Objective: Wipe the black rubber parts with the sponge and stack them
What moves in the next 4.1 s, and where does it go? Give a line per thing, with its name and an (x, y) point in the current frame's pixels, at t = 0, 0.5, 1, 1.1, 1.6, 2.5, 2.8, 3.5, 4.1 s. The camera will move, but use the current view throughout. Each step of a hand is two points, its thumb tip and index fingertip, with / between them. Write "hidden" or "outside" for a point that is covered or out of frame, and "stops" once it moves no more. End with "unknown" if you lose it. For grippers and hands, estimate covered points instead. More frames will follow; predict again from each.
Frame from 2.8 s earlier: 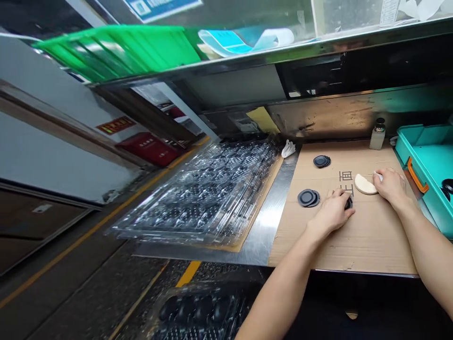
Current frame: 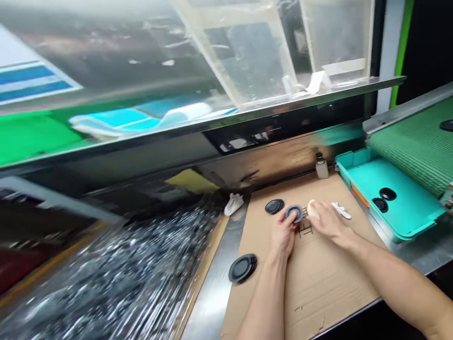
beige half-round sponge: (311, 207) (300, 207) (296, 216) (304, 203) (312, 206) (306, 205) (307, 203) (314, 201) (304, 217)
black round rubber part: (294, 214) (298, 215) (299, 215) (300, 216) (298, 215) (303, 217) (303, 215) (301, 219) (294, 218)
left hand: (297, 213)/(291, 206) (291, 209)/(301, 204) (294, 210)/(300, 206) (294, 211)/(300, 207) (290, 211)/(297, 206) (295, 212)/(303, 209) (295, 212)/(303, 208) (291, 212)/(301, 208) (289, 212)/(298, 205)
right hand: (309, 218)/(308, 210) (297, 220)/(296, 212) (300, 219)/(297, 214) (301, 219)/(298, 213) (308, 217)/(311, 198) (305, 209)/(308, 206) (307, 208)/(311, 206) (314, 202)/(317, 199) (305, 212)/(306, 208)

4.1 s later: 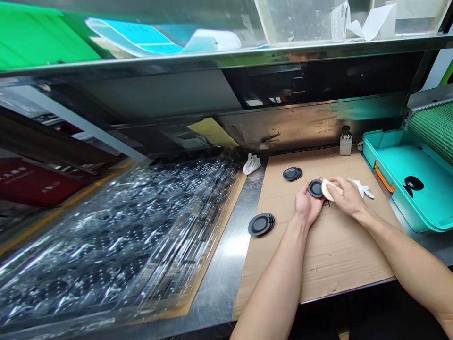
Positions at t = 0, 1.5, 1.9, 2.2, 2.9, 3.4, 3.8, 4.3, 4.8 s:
beige half-round sponge: (328, 190) (339, 188) (339, 188) (339, 188) (339, 188) hidden hidden hidden hidden
small white cloth: (363, 189) (345, 174) (346, 124) (338, 129) (305, 151) (323, 185) hidden hidden hidden
black round rubber part: (316, 189) (319, 191) (320, 191) (321, 192) (323, 193) (323, 191) (328, 195) stops
left hand: (310, 182)/(320, 177) (308, 176)/(325, 186) (343, 189)/(344, 188) (339, 186)/(347, 197) (309, 175)/(330, 182) (311, 175)/(329, 187) (317, 179)/(334, 195) (319, 181)/(335, 197) (323, 182)/(334, 200)
right hand: (329, 185)/(329, 182) (344, 172)/(341, 172) (353, 128)/(352, 129) (351, 130)/(351, 132) (326, 146)/(330, 150) (329, 182)/(329, 186) (331, 187)/(332, 191) stops

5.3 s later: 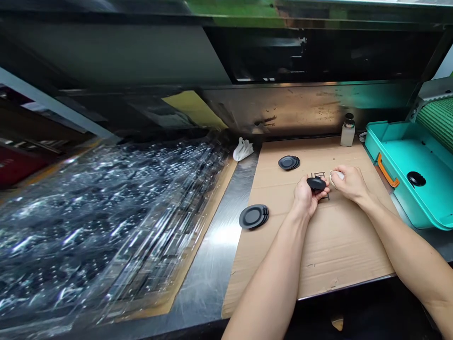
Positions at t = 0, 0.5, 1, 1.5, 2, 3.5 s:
small white cloth: (338, 176) (334, 181) (338, 177) (334, 177) (333, 180) (355, 167)
black round rubber part: (316, 184) (327, 189) (322, 185) (323, 185) (321, 185) (327, 181)
left hand: (307, 175)/(325, 177) (317, 171)/(330, 184) (313, 172)/(329, 179) (316, 169)/(328, 181) (314, 168)/(325, 182) (340, 184)/(319, 158)
right hand: (332, 173)/(331, 176) (328, 179)/(326, 181) (333, 174)/(331, 176) (328, 175)/(324, 176) (326, 178)/(323, 178) (351, 165)/(349, 166)

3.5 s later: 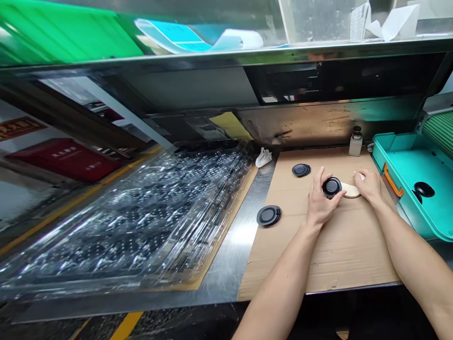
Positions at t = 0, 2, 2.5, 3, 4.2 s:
stack of black rubber parts: (302, 170) (322, 195) (330, 253) (339, 314) (319, 320)
black round rubber part: (332, 187) (325, 190) (332, 249) (339, 308) (320, 312)
left hand: (344, 191)/(325, 166) (335, 197)/(326, 179) unknown
right hand: (357, 173)/(355, 174) (355, 172)/(357, 171) outside outside outside

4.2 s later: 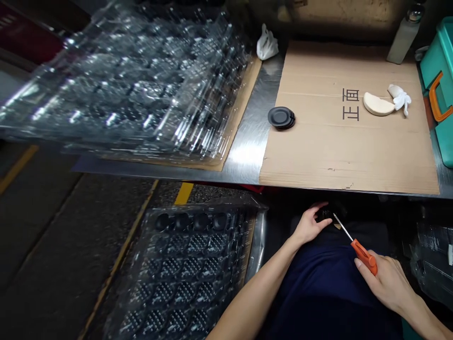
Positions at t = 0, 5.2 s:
left hand: (334, 220)/(331, 204) (225, 5)/outside
right hand: (358, 259)/(366, 272) (259, 178)/(265, 181)

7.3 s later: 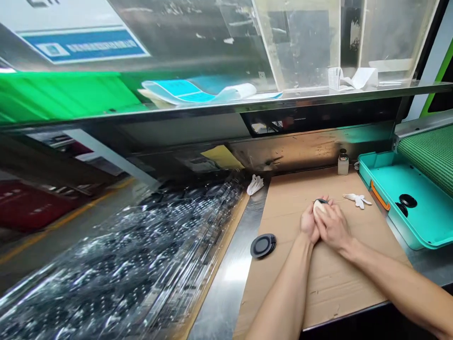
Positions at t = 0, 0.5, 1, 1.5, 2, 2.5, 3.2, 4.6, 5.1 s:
beige half-round sponge: (319, 207) (334, 201) (331, 212) (336, 202) (334, 207) (331, 220) (339, 231) stops
small white cloth: (358, 200) (358, 200) (358, 200) (358, 200) (358, 200) (358, 200) (335, 209) stops
black round rubber part: (321, 202) (319, 206) (323, 206) (317, 206) (307, 207) (308, 206) (324, 215) (324, 214) (331, 219)
left hand: (316, 200)/(324, 195) (312, 198)/(322, 194) (316, 199)/(326, 196) (309, 200)/(317, 197) (294, 201)/(315, 197) (295, 198)/(315, 196) (317, 196)/(335, 209) (321, 203)/(336, 209) (325, 203)/(340, 212)
right hand: (323, 208)/(318, 203) (330, 205)/(332, 190) (328, 218)/(323, 214) (333, 210)/(330, 201) (333, 211)/(331, 204) (332, 204)/(332, 204) (329, 207)/(326, 209) (329, 206)/(327, 207) (332, 207)/(331, 209)

